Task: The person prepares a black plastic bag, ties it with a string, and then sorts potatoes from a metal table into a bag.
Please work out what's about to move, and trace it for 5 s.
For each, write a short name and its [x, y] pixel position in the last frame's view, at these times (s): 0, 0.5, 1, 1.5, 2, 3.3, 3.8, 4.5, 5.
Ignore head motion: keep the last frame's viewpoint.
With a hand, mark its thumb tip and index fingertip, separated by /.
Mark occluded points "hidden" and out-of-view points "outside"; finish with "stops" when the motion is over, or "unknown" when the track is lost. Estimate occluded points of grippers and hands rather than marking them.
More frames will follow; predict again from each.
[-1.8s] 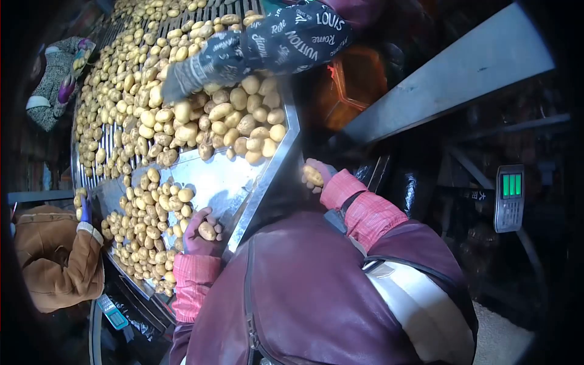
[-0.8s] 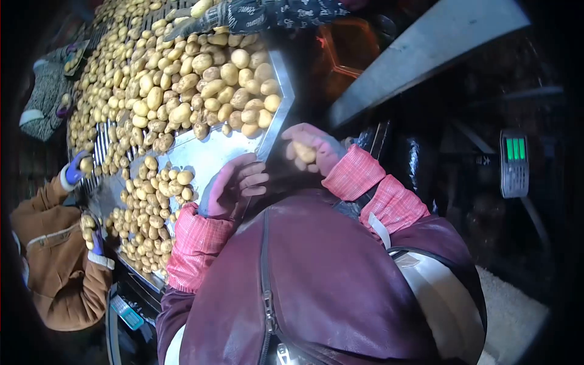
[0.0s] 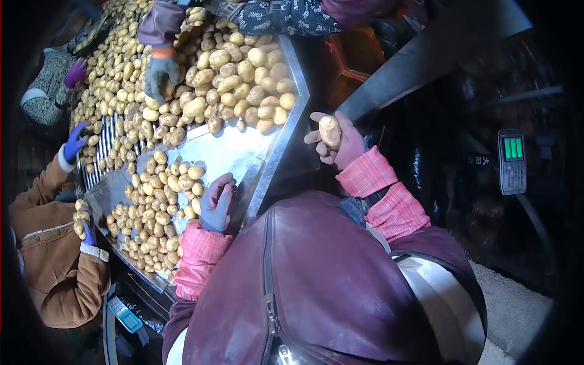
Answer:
long yellow potato: hidden hidden hidden hidden hidden [186, 274] [194, 268] [206, 259] [207, 248]
round blemished potato: hidden hidden hidden hidden hidden [181, 217] [194, 179] [201, 243] [171, 266]
left hand: [227, 188]/[229, 177] [215, 214]/[210, 205] [214, 243]/[205, 232] [165, 231]/[143, 229] [195, 254]/[176, 252] [180, 268]/[178, 261] [221, 238]/[216, 227] [194, 251]/[193, 240] [161, 279]/[153, 256]
right hand: [338, 114]/[314, 121] [297, 123]/[292, 119] [186, 196]/[173, 188] [171, 207]/[154, 205] [177, 220]/[159, 224] [190, 220]/[172, 214] [197, 189]/[188, 179] [216, 206]/[203, 201] [227, 199]/[217, 190]

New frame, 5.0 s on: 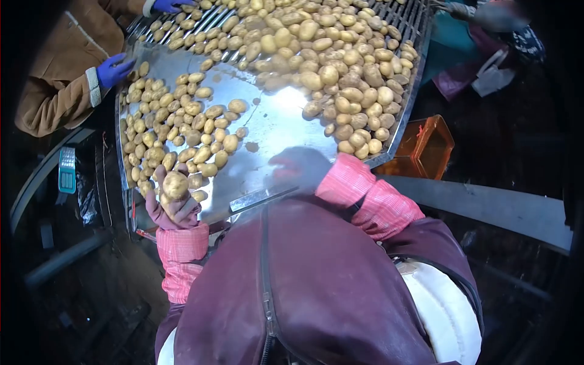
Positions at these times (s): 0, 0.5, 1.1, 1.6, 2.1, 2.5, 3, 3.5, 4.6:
long yellow potato: [220, 197] [231, 190] [230, 184] [213, 196] [211, 211] [209, 223] [189, 227] [189, 224] [194, 221]
round blemished potato: [175, 185] [244, 174] [243, 169] [226, 181] [225, 196] [225, 217] [200, 214] [202, 213] [208, 213]
yellow potato: hidden hidden hidden hidden [206, 187] [201, 201] [177, 207] [181, 205] [188, 200]
round yellow potato: hidden hidden hidden hidden hidden [225, 193] [192, 194] [196, 193] [205, 191]
left hand: [153, 188]/[166, 161] [235, 167]/[244, 158] [236, 164]/[244, 154] [217, 179]/[225, 161] [191, 178]/[221, 169] [187, 187]/[218, 171] [160, 200]/[190, 177] [162, 195]/[193, 175] [171, 190]/[201, 174]
right hand: [283, 177]/[279, 162] [330, 137]/[342, 107] [267, 148]/[257, 123] [286, 100]/[269, 85] [247, 146]/[245, 129] [261, 174]/[246, 165] [308, 127]/[305, 116] [263, 102]/[260, 83] [270, 103]/[272, 86]

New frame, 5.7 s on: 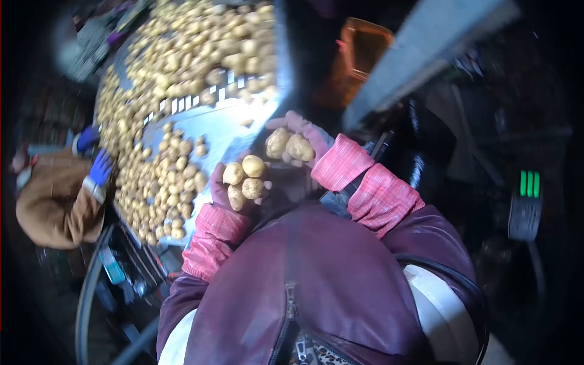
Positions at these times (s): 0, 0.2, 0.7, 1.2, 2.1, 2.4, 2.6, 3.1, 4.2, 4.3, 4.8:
long yellow potato: [236, 197] [287, 177] [381, 167] hidden hidden hidden hidden hidden hidden hidden hidden
round blemished potato: [252, 188] [307, 177] [396, 175] hidden hidden hidden hidden hidden hidden hidden hidden
yellow potato: [234, 173] [295, 154] [397, 154] hidden hidden hidden hidden hidden hidden hidden hidden
round yellow potato: [253, 166] [316, 157] [407, 166] hidden hidden hidden hidden hidden hidden hidden hidden
pair of brownish potatoes: [288, 145] [354, 161] [425, 184] [431, 175] hidden hidden hidden hidden hidden hidden hidden
long yellow potato: hidden hidden hidden hidden hidden [200, 184] [200, 184] [200, 184] [188, 204] [181, 213] [178, 249]
left hand: [218, 162]/[251, 151] [287, 137]/[319, 142] [396, 138]/[410, 156] [381, 142]/[385, 155] [241, 177]/[224, 160] [191, 213]/[174, 206] [182, 228]/[172, 222] [178, 191]/[167, 176] [186, 206]/[180, 203] [177, 219]/[172, 206] [161, 246]/[163, 238]
right hand: [293, 112]/[271, 130] [368, 138]/[343, 142] [437, 176]/[427, 165] [444, 171]/[436, 161] [312, 126]/[306, 116] [217, 158]/[208, 153] [214, 162]/[210, 155] [211, 160]/[207, 154] [176, 178]/[167, 175] [171, 185]/[159, 182] [171, 228]/[158, 229]

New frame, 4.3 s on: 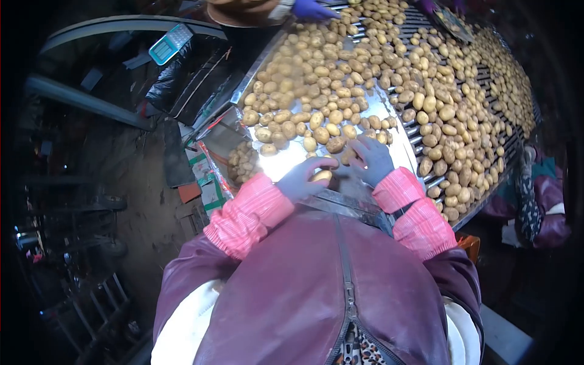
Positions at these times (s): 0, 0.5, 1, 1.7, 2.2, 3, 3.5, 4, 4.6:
long yellow potato: [321, 176] [275, 182] [277, 182] [266, 189] [267, 195] [257, 201] [262, 209] [256, 211] [273, 200]
round brown potato: hidden hidden hidden hidden [315, 166] [254, 178] [260, 185] [252, 188] [276, 176]
left hand: [326, 185]/[332, 168] [277, 163]/[284, 160] [275, 161]/[285, 157] [263, 169]/[271, 166] [264, 176]/[273, 169] [241, 170]/[267, 167] [244, 178]/[268, 175] [237, 181]/[261, 176] [265, 165]/[287, 167]
right hand: [353, 160]/[352, 142] [294, 162]/[283, 140] [306, 106]/[306, 87] [360, 173]/[356, 129] [297, 139]/[289, 118] [357, 185]/[353, 147] [301, 156]/[293, 135] [340, 115]/[344, 98] [371, 125]/[375, 114]

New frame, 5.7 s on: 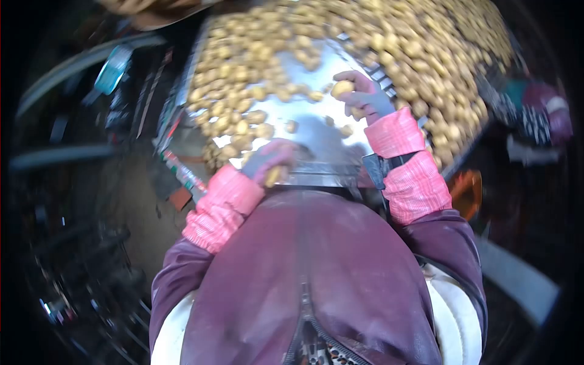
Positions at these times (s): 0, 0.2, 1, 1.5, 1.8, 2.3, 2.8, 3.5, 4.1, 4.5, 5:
long yellow potato: [273, 176] [276, 172] [275, 170] [282, 170] [291, 176] [294, 164] [296, 152] [297, 146] [287, 147] [281, 156] [283, 156]
round brown potato: hidden hidden hidden hidden hidden [320, 153] [297, 128] [297, 122] [286, 122] [282, 131] [288, 130]
yellow potato: [343, 89] [438, 161] hidden hidden hidden hidden hidden hidden hidden hidden hidden
brownish potato: hidden hidden hidden hidden hidden [394, 131] [315, 147] [314, 143] [304, 141] [299, 152] [303, 152]
oblong brownish potato: hidden hidden hidden hidden hidden hidden hidden [327, 124] [315, 122] [312, 132] [314, 133]
left hand: [289, 154]/[295, 148] [290, 145]/[299, 149] [288, 141]/[298, 152] [296, 141]/[304, 149] [319, 156]/[318, 151] [334, 159]/[331, 157] [295, 107]/[324, 124] [301, 102]/[329, 109] [287, 100]/[317, 106] [281, 110]/[311, 117] [283, 109]/[319, 121]
right hand: [344, 100]/[338, 84] [439, 168]/[433, 151] [416, 156]/[430, 145] [420, 148]/[429, 136] [435, 160]/[443, 152] [398, 138]/[407, 128] [387, 111]/[389, 96] [404, 107]/[410, 93] [431, 128]/[432, 113] [386, 141]/[385, 124] [383, 131]/[394, 113]

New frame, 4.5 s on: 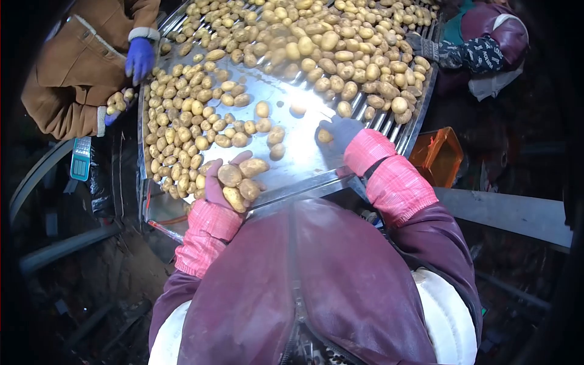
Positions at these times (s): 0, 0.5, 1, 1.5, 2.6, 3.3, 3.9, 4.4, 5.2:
long yellow potato: [235, 199] [235, 198] [301, 221] [391, 249] hidden hidden hidden hidden hidden
round brown potato: [230, 175] [232, 174] [308, 198] [405, 237] hidden hidden hidden hidden hidden
brownish potato: [248, 189] [251, 189] [321, 217] [399, 254] hidden hidden hidden hidden hidden
oblong brownish potato: [253, 167] [253, 169] [329, 199] [408, 247] hidden hidden hidden hidden hidden
large yellow potato: hidden [332, 119] [356, 201] [417, 258] hidden hidden hidden hidden hidden
round yellow potato: hidden hidden hidden hidden hidden [301, 158] [225, 204] [219, 221] [221, 207]
oval yellow potato: hidden hidden hidden hidden hidden hidden [261, 150] [206, 207] [211, 192]
left hand: [218, 160]/[248, 154] [220, 159]/[254, 156] [299, 181]/[332, 186] [411, 223]/[414, 240] [382, 243]/[382, 227] [252, 179]/[261, 170] [215, 183]/[226, 172] [186, 201]/[210, 187] [196, 181]/[220, 181]
right hand: [329, 144]/[325, 128] [324, 135]/[331, 113] [356, 211]/[348, 193] [418, 263]/[413, 249] [412, 223]/[417, 210] [296, 157]/[293, 151] [255, 159]/[254, 147] [233, 174]/[229, 163] [283, 94]/[279, 77]

